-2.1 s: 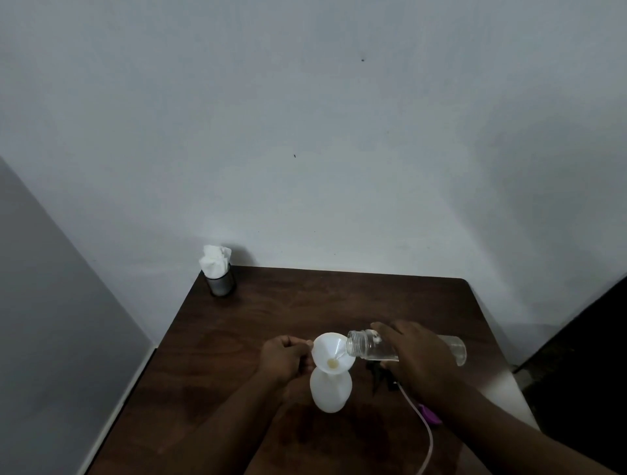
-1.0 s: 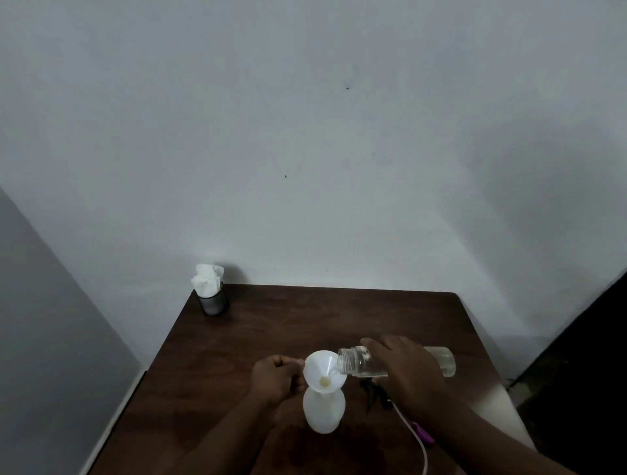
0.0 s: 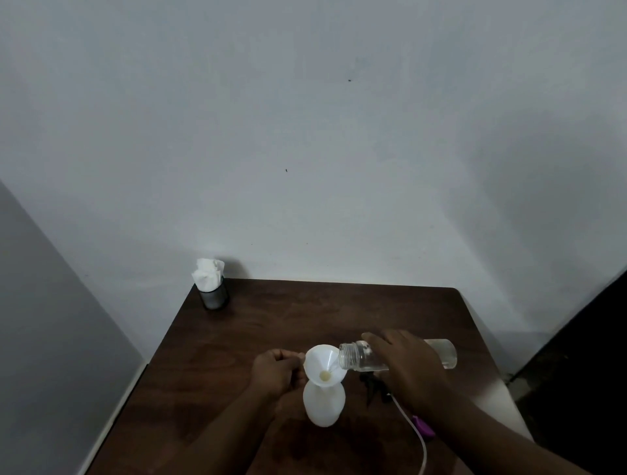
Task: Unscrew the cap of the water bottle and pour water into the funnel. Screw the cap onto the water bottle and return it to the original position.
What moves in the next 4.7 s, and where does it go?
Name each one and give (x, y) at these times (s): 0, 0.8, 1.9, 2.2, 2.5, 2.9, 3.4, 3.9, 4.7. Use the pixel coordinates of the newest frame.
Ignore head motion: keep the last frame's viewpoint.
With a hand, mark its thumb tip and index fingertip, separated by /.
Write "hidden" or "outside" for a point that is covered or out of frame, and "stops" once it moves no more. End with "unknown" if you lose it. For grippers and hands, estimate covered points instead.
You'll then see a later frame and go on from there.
clear water bottle: (398, 356) (398, 355) (400, 354) (396, 361) (378, 367) (389, 375) (414, 395) (405, 421) (424, 413)
purple bottle cap: (424, 426) (424, 426) (424, 426) (424, 426) (424, 426) (424, 426) (427, 422) (429, 419) (450, 362)
left hand: (300, 362)/(301, 365) (301, 361)/(301, 365) (301, 361)/(300, 366) (301, 357)/(301, 365) (299, 356)/(297, 368) (348, 380)/(352, 369) (413, 410)/(412, 378) (419, 445)/(407, 403) (439, 427)/(421, 387)
right hand: (373, 384)/(367, 342) (376, 378)/(366, 340) (374, 380)/(368, 343) (370, 383)/(363, 339) (361, 383)/(361, 340) (372, 374)/(381, 349) (401, 402)/(405, 371) (440, 424)/(432, 393) (452, 368)/(447, 344)

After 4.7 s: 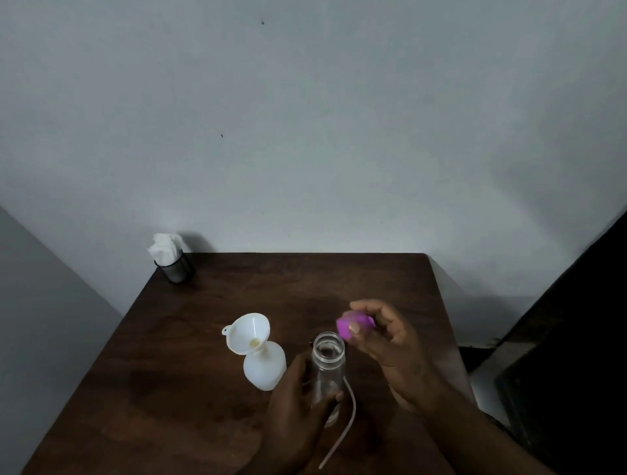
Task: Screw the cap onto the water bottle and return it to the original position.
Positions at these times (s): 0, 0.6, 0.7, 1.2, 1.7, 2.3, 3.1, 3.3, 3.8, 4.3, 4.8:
clear water bottle: (328, 377) (323, 373) (322, 372) (317, 363) (316, 360) (314, 361) (316, 361) (316, 362) (308, 360) stops
purple bottle cap: (355, 326) (327, 338) (324, 338) (318, 330) (316, 328) (315, 330) (318, 332) (316, 333) (310, 334) (303, 331) (308, 335)
left hand: (343, 390)/(328, 352) (341, 383)/(324, 348) (340, 381)/(321, 347) (335, 373)/(316, 335) (331, 370)/(316, 333) (328, 366)/(313, 325) (328, 370)/(315, 330) (329, 371)/(315, 330) (326, 364)/(308, 326) (324, 367)/(309, 330) (323, 369)/(309, 334)
right hand: (349, 332)/(353, 309) (324, 358)/(322, 318) (323, 355)/(313, 314) (309, 368)/(301, 297) (319, 330)/(299, 307) (320, 343)/(299, 314) (315, 347)/(303, 313) (313, 348)/(299, 312) (315, 346)/(285, 313) (298, 339)/(300, 308) (311, 350)/(297, 311)

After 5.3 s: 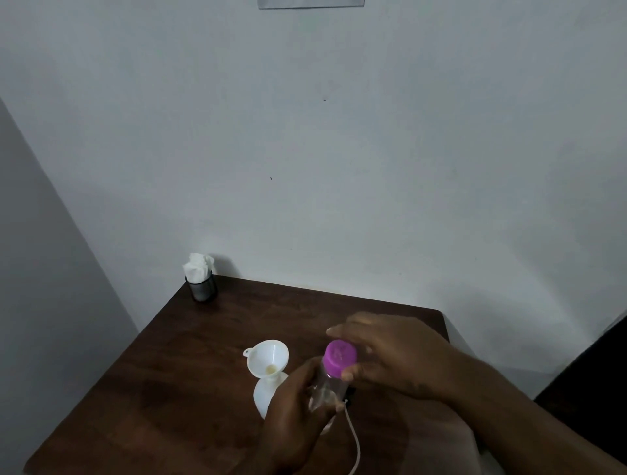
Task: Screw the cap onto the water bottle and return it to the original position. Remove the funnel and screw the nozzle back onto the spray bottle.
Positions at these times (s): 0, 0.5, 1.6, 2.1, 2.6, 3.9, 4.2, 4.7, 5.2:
clear water bottle: (329, 391) (335, 390) (264, 261) (254, 269) (254, 274) stops
purple bottle cap: (340, 357) (345, 354) (261, 225) (251, 245) (250, 250) stops
white plastic funnel: (267, 359) (267, 359) (267, 359) (267, 359) hidden (270, 350) (268, 344) (283, 325) (297, 303)
left hand: (341, 397)/(335, 362) (350, 394)/(337, 358) (264, 260)/(254, 242) (246, 269)/(247, 257) (246, 273)/(246, 263) (241, 358)/(249, 341) (238, 350)/(246, 335) (263, 319)/(265, 313) (282, 302)/(280, 298)
right hand: (339, 372)/(325, 330) (340, 369)/(330, 330) (258, 258)/(264, 239) (246, 266)/(253, 255) (246, 272)/(253, 261) (278, 363)/(276, 356) (279, 349)/(277, 342) (295, 331)/(296, 315) (307, 302)/(312, 305)

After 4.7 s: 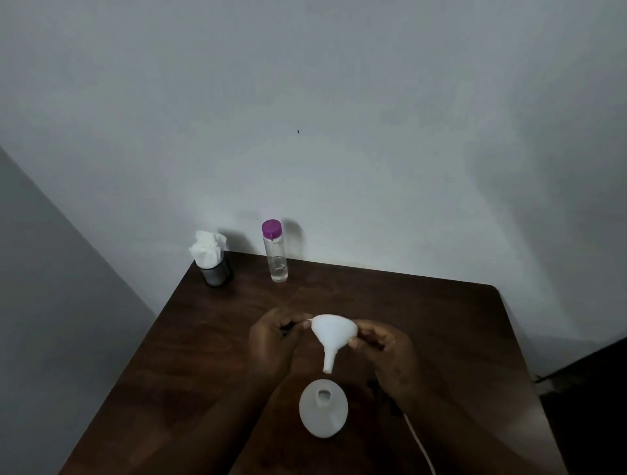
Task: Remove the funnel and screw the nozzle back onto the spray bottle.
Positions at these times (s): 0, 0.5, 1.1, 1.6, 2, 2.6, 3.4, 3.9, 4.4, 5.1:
white plastic funnel: (332, 334) (334, 291) (336, 281) stops
black spray nozzle with tube: (384, 395) (384, 395) (384, 395) (384, 395) (384, 395) (388, 394) (420, 306) (411, 263) (407, 284) (387, 306)
left hand: (305, 326)/(308, 319) (315, 289)/(313, 285) (320, 282)/(320, 273) (315, 286)/(317, 277) (313, 334)/(316, 326) (318, 388)/(315, 387) (362, 453)/(356, 448) (314, 389)/(317, 382) (311, 389)/(316, 385) (327, 407)/(316, 397)
right hand: (349, 343)/(350, 323) (347, 290)/(353, 292) (346, 277)/(349, 285) (354, 284)/(357, 289) (381, 349)/(390, 353) (391, 404)/(397, 394) (410, 319)/(426, 311) (397, 274)/(415, 277) (394, 296)/(411, 300) (372, 319)/(399, 307)

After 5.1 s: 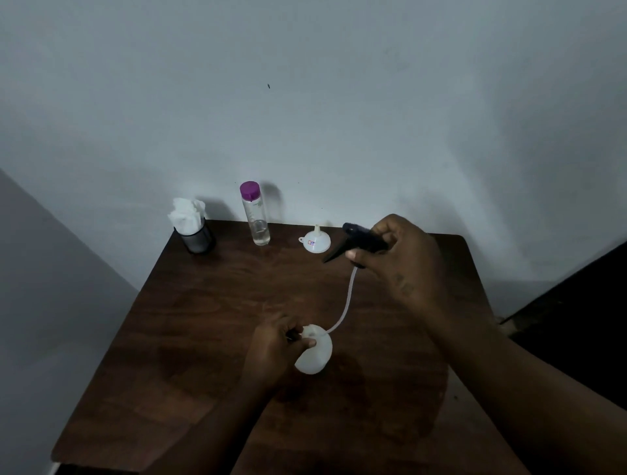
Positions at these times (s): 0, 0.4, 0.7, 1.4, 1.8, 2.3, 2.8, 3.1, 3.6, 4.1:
white spray bottle body: (313, 351) (314, 351) (315, 351) (318, 358) (321, 361) (319, 358) (319, 353) (328, 322) (350, 304) (379, 307)
black spray nozzle with tube: (361, 241) (319, 262) (314, 288) (310, 326) (304, 330) (305, 332) (303, 311) (307, 261) (347, 224) (391, 224)
left hand: (312, 342)/(303, 334) (312, 334)/(305, 325) (314, 342)/(306, 333) (311, 340)/(307, 329) (308, 342)/(306, 329) (316, 342)/(309, 323) (317, 322)/(312, 306) (330, 282)/(318, 255) (366, 252)/(360, 230) (416, 253)/(409, 229)
right hand: (348, 254)/(371, 242) (307, 274)/(325, 258) (307, 297)/(320, 285) (309, 333)/(315, 323) (301, 333)/(308, 326) (312, 369)/(312, 333) (310, 335)/(320, 315) (317, 296)/(319, 277) (350, 266)/(350, 250) (400, 271)/(390, 243)

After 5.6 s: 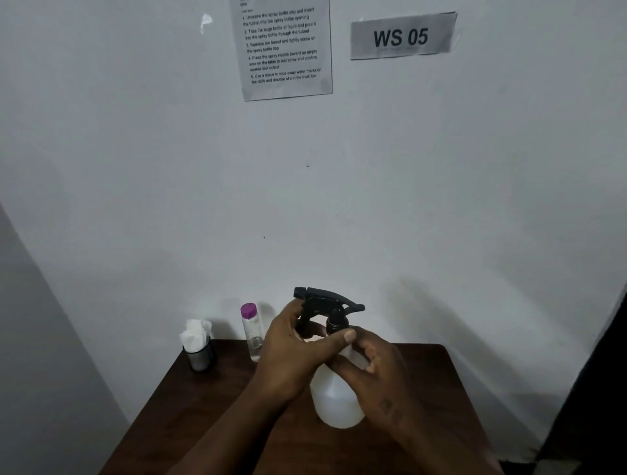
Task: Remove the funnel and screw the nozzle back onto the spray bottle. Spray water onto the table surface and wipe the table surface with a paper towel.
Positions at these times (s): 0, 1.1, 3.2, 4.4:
white spray bottle body: (339, 389) (335, 414) hidden hidden
black spray nozzle with tube: (326, 306) (322, 329) hidden hidden
left hand: (349, 330)/(338, 305) (335, 356)/(334, 341) unknown
right hand: (329, 345)/(327, 330) (322, 372)/(323, 358) unknown

